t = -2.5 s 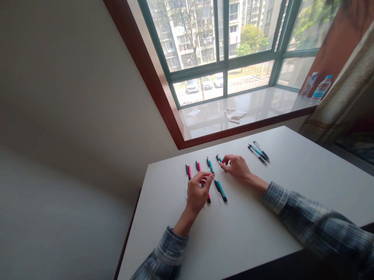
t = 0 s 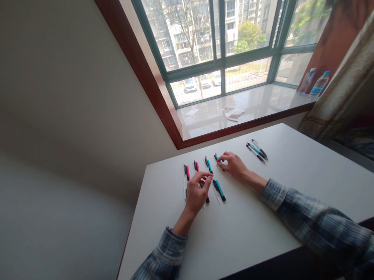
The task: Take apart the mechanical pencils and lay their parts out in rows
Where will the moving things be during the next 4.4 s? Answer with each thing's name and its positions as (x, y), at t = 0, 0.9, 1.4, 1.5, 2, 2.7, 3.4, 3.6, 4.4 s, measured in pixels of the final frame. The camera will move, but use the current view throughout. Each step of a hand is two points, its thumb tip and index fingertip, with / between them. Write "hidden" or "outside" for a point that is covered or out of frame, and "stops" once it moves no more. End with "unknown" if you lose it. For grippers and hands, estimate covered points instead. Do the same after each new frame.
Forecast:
right hand: (218, 163)/(218, 164) (219, 163)/(218, 164) (220, 162)/(220, 163) (220, 161)/(220, 162) (220, 160)/(219, 161) (218, 161)/(217, 162) (218, 161)/(217, 163) (217, 161)/(217, 163) (224, 156)/(221, 157)

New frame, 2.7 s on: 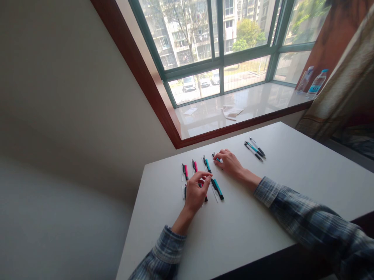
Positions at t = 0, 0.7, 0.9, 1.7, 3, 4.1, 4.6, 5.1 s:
left hand: (211, 176)/(214, 176) (210, 176)/(213, 175) (211, 176)/(213, 175) (208, 176)/(211, 177) (208, 161)/(208, 163) (211, 161)/(211, 161) stops
right hand: (216, 161)/(214, 161) (215, 160)/(214, 162) (215, 161)/(215, 163) (221, 155)/(218, 156) (220, 159)/(219, 158) stops

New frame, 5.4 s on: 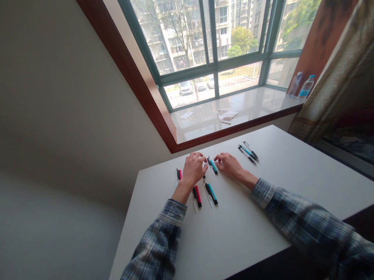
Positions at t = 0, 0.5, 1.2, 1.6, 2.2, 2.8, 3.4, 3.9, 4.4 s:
teal and black mechanical pencil: (248, 152) (245, 150) (240, 148) (209, 168) (202, 182) (211, 187) (207, 195) (201, 184) (196, 180)
black pencil grip section: (254, 158) hidden hidden (202, 169) (193, 180) (203, 184) (199, 193) (193, 184) (189, 178)
left hand: (207, 164)/(207, 164) (173, 176)/(183, 174) (190, 182)/(195, 179) (199, 184)/(194, 188) (190, 180)/(190, 186) (195, 176)/(192, 189) (194, 183)/(191, 199) (188, 182)/(183, 197) (183, 179)/(186, 177)
right hand: (217, 162)/(215, 162) (243, 147)/(240, 146) (236, 146)/(235, 142) (216, 168)/(220, 164) (209, 180)/(209, 185) (221, 189)/(217, 186) (208, 193)/(206, 195) (199, 188)/(201, 184) (196, 175)/(195, 185)

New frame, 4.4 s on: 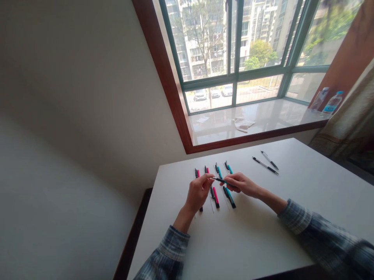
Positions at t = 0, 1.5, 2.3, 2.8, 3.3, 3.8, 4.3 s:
teal and black mechanical pencil: (226, 182) (235, 177) (240, 168) (239, 174) (240, 171) (231, 187) (230, 191)
black pencil grip section: (219, 180) (231, 174) (234, 165) (234, 173) (235, 169) (223, 179) (223, 183)
left hand: (213, 179)/(214, 178) (223, 180)/(224, 187) (223, 182)/(222, 187) (223, 183)/(221, 188) (223, 182)/(223, 186) (220, 177)/(224, 173) (220, 178)/(225, 183)
right hand: (225, 178)/(221, 187) (226, 183)/(227, 181) (234, 169)/(231, 168) (237, 179)/(235, 179) (235, 175)/(233, 174) (230, 182)/(223, 189) (227, 186)/(224, 195)

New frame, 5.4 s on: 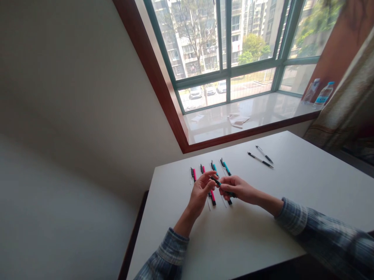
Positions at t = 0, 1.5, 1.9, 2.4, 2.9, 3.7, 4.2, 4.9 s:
teal and black mechanical pencil: (224, 188) (225, 190) (225, 189) (225, 188) (230, 191) (230, 189) (230, 180) (235, 189)
black pencil grip section: (216, 182) (214, 183) (214, 183) (216, 181) (199, 173) (192, 176) (187, 178) (196, 185)
thin pencil refill tube: hidden hidden hidden hidden (215, 182) (219, 183) (207, 176) (217, 184)
left hand: (215, 182)/(216, 176) (218, 182)/(215, 185) (219, 182)/(214, 185) (216, 182)/(219, 178) (199, 173)/(200, 173) (218, 181)/(218, 183) (195, 169)/(196, 174) (207, 178)/(206, 180)
right hand: (220, 187)/(218, 189) (221, 187)/(219, 192) (221, 191)/(222, 189) (223, 184)/(222, 189) (222, 186)/(222, 187) (221, 184)/(222, 186) (221, 182)/(223, 184) (228, 194)/(230, 195)

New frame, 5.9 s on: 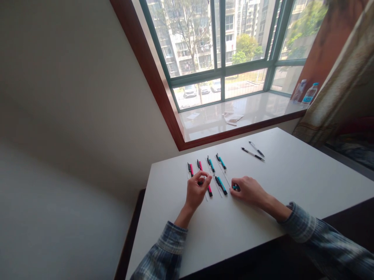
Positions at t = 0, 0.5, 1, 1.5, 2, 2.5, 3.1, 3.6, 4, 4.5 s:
teal and black mechanical pencil: (236, 187) (235, 187) (235, 186) (236, 185) (232, 181) (234, 173) (232, 171) (224, 182) (225, 175) (224, 175)
black pencil grip section: (200, 182) (204, 184) (205, 186) (205, 186) (212, 190) (207, 182) (207, 180) (209, 186) stops
left hand: (212, 176)/(209, 180) (216, 180)/(213, 183) (216, 181)/(213, 184) (216, 181)/(214, 183) (221, 187)/(219, 185) (215, 181)/(212, 173) (212, 179)/(214, 175) (219, 183)/(219, 182) stops
right hand: (232, 188)/(234, 191) (231, 187)/(233, 189) (232, 186)/(234, 189) (230, 184)/(233, 187) (219, 184)/(221, 184) (227, 174)/(226, 173) (231, 169)/(223, 167) (226, 182)/(220, 179) (227, 177)/(225, 172) (227, 177)/(225, 171)

